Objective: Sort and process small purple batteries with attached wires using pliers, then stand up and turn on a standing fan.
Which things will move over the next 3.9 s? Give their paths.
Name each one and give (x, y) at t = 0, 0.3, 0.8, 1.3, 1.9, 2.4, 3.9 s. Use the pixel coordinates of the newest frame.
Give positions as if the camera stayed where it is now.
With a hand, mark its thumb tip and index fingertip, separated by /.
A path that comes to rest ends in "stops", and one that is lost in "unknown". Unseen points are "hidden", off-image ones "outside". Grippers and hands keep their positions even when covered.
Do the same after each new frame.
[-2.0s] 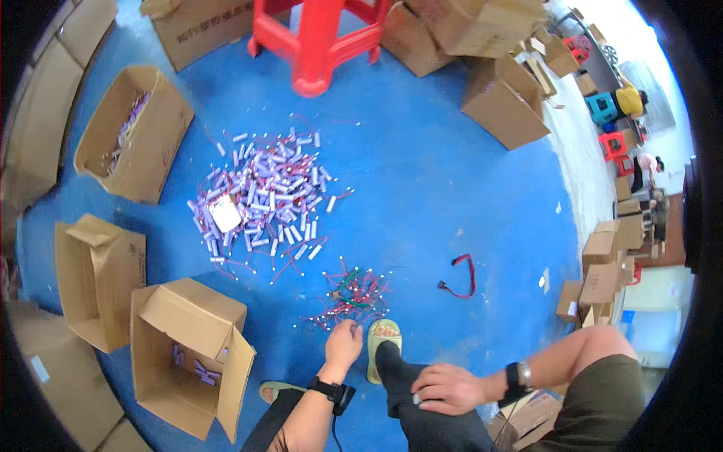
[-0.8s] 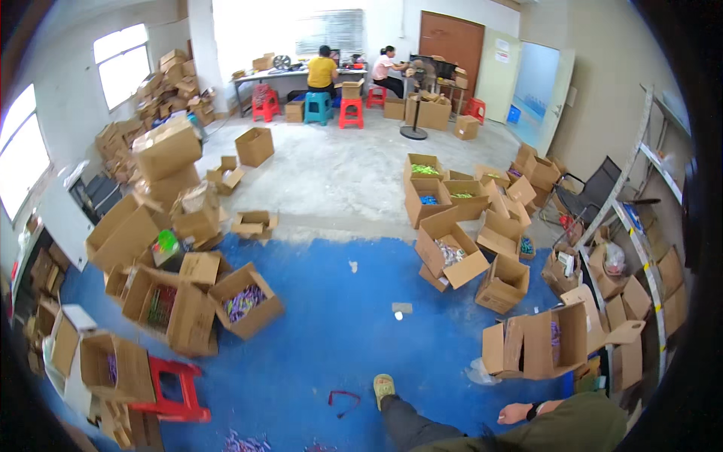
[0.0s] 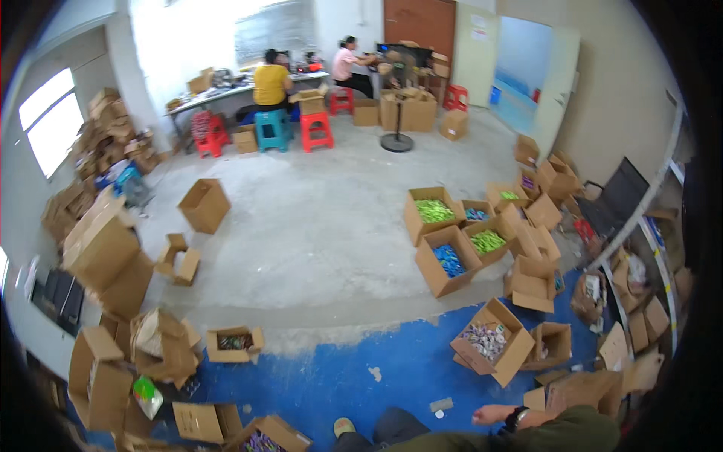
black standing fan: (399, 75) (399, 75) (399, 75) (399, 75) (399, 75) (392, 83) (375, 96)
left hand: (274, 449)/(269, 447) (262, 305)/(262, 308) (279, 216)/(277, 214) (337, 125)/(337, 129) (357, 116)/(356, 118) (333, 113)/(332, 115) (343, 103)/(343, 107)
right hand: (471, 422)/(474, 420) (493, 366)/(494, 364) (402, 169)/(405, 173) (435, 153)/(438, 155) (395, 94)/(398, 95) (392, 96)/(393, 98) (379, 112)/(381, 115)

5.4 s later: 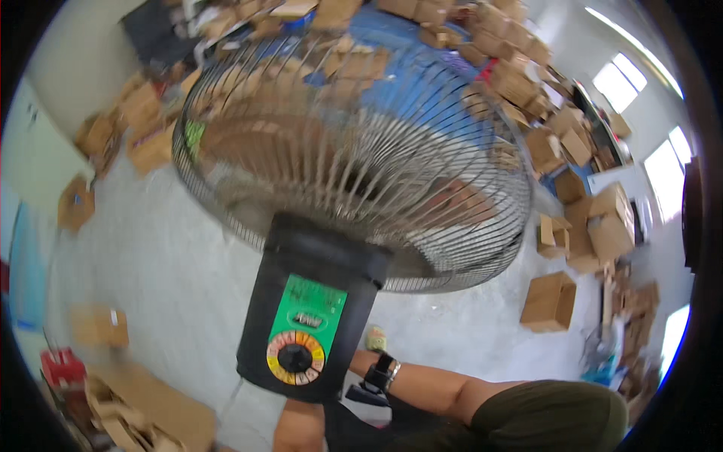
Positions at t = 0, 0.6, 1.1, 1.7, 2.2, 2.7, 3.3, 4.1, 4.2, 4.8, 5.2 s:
black standing fan: (328, 266) (395, 254) (368, 264) (388, 288) (396, 292) (375, 282) (370, 284) (369, 268) (375, 271) (382, 278) (393, 274)
left hand: (335, 356)/(335, 348) (350, 333)/(351, 329) (341, 366)/(322, 349) (355, 349)/(334, 342) (359, 367)/(316, 337) (321, 281)/(307, 281) (327, 261)/(331, 284) (306, 266)/(322, 277) (315, 272)/(333, 281) (327, 263)/(349, 287) (340, 253)/(362, 283)
right hand: (314, 347)/(308, 333) (377, 352)/(368, 339) (385, 345)/(387, 334) (463, 372)/(467, 366) (444, 369)/(446, 361) (393, 306)/(377, 310) (388, 287)/(353, 299) (383, 286)/(354, 294) (388, 291)/(365, 293) (383, 297)/(363, 300) (392, 294)/(369, 303)

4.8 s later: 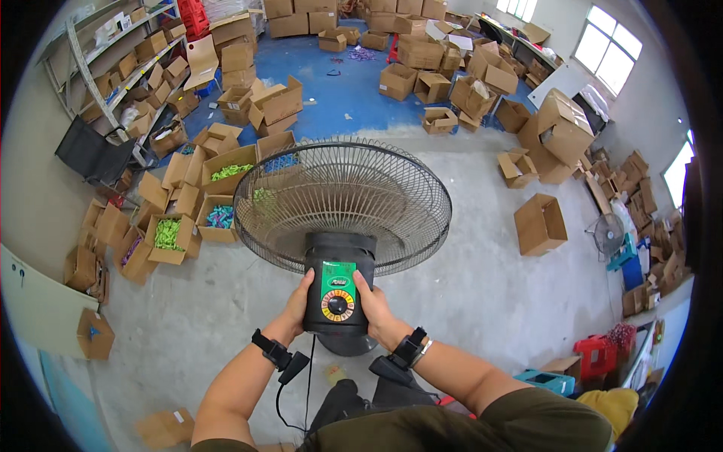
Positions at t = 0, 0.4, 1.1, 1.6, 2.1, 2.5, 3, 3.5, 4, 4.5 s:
left hand: (311, 270)/(334, 280) (315, 260)/(341, 272) (326, 260)/(347, 273) (313, 258)/(346, 263) (318, 261)/(349, 267) (316, 264)/(350, 271) (320, 264)/(353, 275) (321, 272)/(344, 283) stops
right hand: (356, 274)/(350, 285) (361, 269)/(355, 285) (387, 262)/(386, 257) (355, 270)/(346, 267) (341, 267)/(334, 264) (333, 271)/(325, 267) (330, 270)/(324, 267) (325, 277)/(321, 272) (321, 278)/(315, 273) (315, 273)/(312, 270)

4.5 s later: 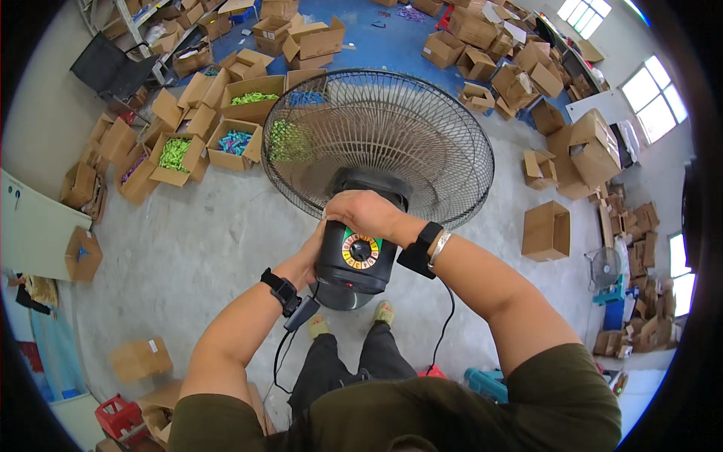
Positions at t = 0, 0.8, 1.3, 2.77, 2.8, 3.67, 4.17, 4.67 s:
black standing fan: (367, 203) (355, 208) (364, 220) (361, 246) stops
large cardboard box of cardboard scraps: (162, 409) (162, 409) (162, 409) (162, 409) (162, 409) (213, 421) (184, 421) (171, 421)
left hand: (336, 216)/(359, 234) (325, 219)/(353, 236) (278, 305)/(289, 311) (299, 451)/(310, 450) (296, 451)/(308, 450) (270, 444)/(274, 441) (214, 423)/(215, 421) (183, 427)/(182, 421)
right hand: (333, 219)/(329, 215) (324, 223)/(323, 219) (346, 206)/(341, 195) (329, 395)/(332, 384) (328, 395)/(330, 384) (299, 417)/(306, 410) (284, 420)/(289, 413) (302, 400)/(309, 395)

